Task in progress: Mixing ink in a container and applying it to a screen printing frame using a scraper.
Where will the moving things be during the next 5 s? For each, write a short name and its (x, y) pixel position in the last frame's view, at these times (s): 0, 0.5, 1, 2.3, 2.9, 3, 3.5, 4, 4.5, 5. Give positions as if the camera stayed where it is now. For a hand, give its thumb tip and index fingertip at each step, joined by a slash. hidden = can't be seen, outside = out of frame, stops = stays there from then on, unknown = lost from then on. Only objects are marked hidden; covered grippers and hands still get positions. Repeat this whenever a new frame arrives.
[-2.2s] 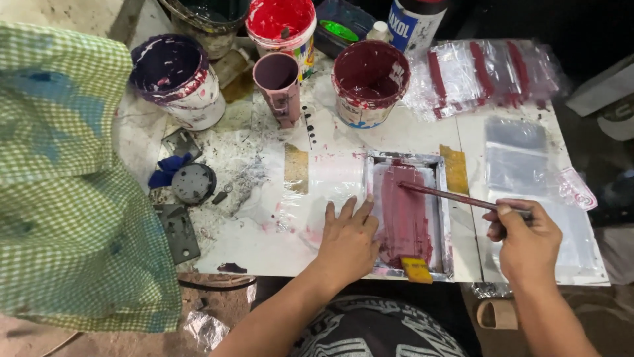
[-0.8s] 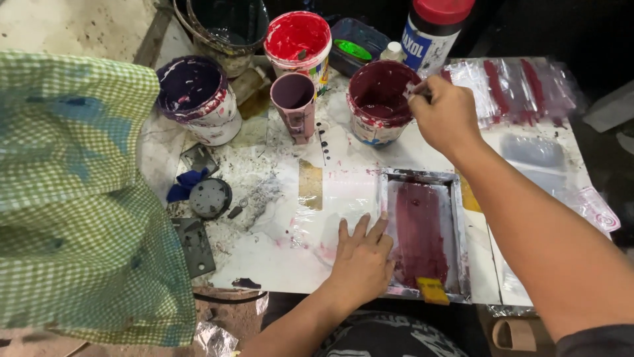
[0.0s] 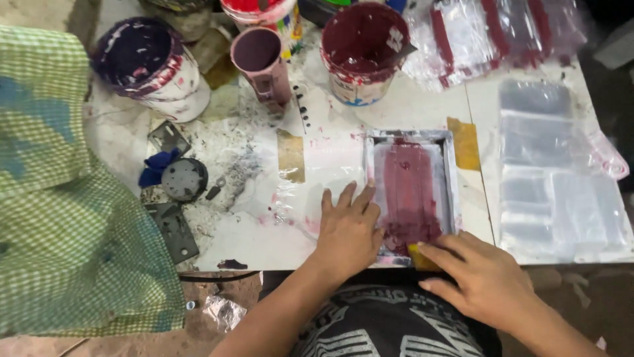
small yellow scraper: (422, 256) (422, 230) (411, 152) (408, 158) (408, 155) (406, 155) (412, 203) (410, 220) (405, 148) (408, 232)
left hand: (381, 230)/(374, 212) (381, 231)/(375, 208) (382, 230)/(377, 204) (410, 265)/(379, 208) (410, 266)/(379, 209) (410, 265)/(379, 209) (408, 265)/(378, 210) (407, 265)/(377, 209) (412, 267)/(379, 209) (407, 266)/(378, 209)
right hand: (422, 283)/(422, 246) (432, 237)/(423, 231) (414, 155)/(414, 152) (413, 168)/(410, 167) (412, 157)/(412, 151) (408, 159)/(409, 155) (420, 204)/(416, 197) (423, 228)/(419, 227) (412, 147)/(410, 143) (425, 241)/(417, 233)

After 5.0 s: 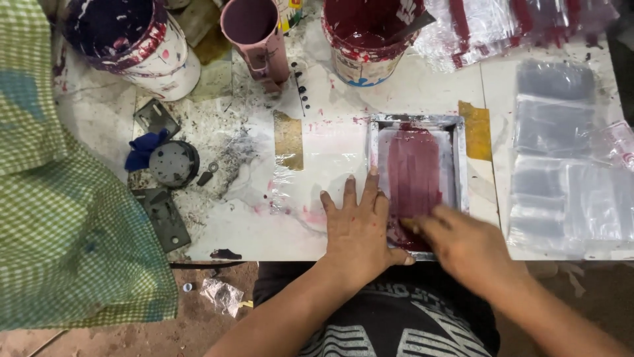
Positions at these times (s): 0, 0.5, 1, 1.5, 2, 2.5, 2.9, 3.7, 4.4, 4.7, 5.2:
small yellow scraper: (411, 225) (410, 164) (412, 152) (410, 235) (411, 159) (421, 164) (415, 196) (412, 155) (419, 232) (428, 212) (415, 138)
right hand: (429, 236)/(421, 226) (413, 170)/(414, 166) (419, 160)/(419, 150) (430, 247)/(420, 236) (416, 166)/(413, 157) (429, 168)/(430, 160) (424, 201)/(419, 195) (417, 166)/(415, 155) (434, 247)/(423, 233) (430, 214)/(424, 203) (420, 140)/(419, 134)

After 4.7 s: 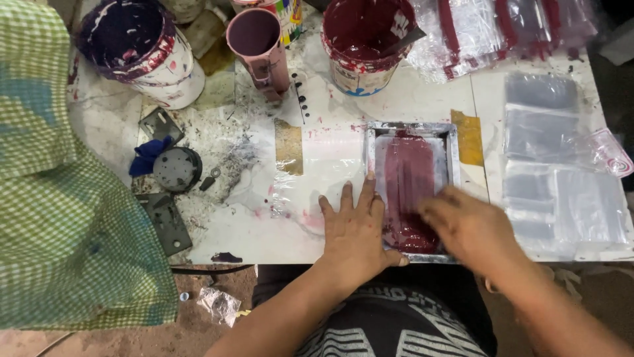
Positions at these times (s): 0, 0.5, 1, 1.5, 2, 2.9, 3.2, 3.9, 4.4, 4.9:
small yellow scraper: (423, 213) (409, 143) (411, 226) (417, 139) (419, 132) (420, 226) (409, 150) (407, 153) (414, 244) (419, 252)
left hand: (406, 262)/(377, 206) (404, 262)/(376, 202) (403, 263)/(376, 204) (407, 262)/(377, 206) (402, 263)/(375, 203) (406, 261)/(379, 206) (405, 262)/(376, 204) (402, 263)/(374, 202) (406, 262)/(375, 206) (391, 223)/(375, 202)
right hand: (425, 215)/(419, 205) (414, 145)/(413, 139) (426, 239)/(418, 231) (428, 141)/(420, 134) (426, 139)/(428, 130) (431, 225)/(422, 221) (418, 154)/(411, 148) (411, 156)/(410, 150) (438, 257)/(422, 246) (427, 270)/(426, 239)

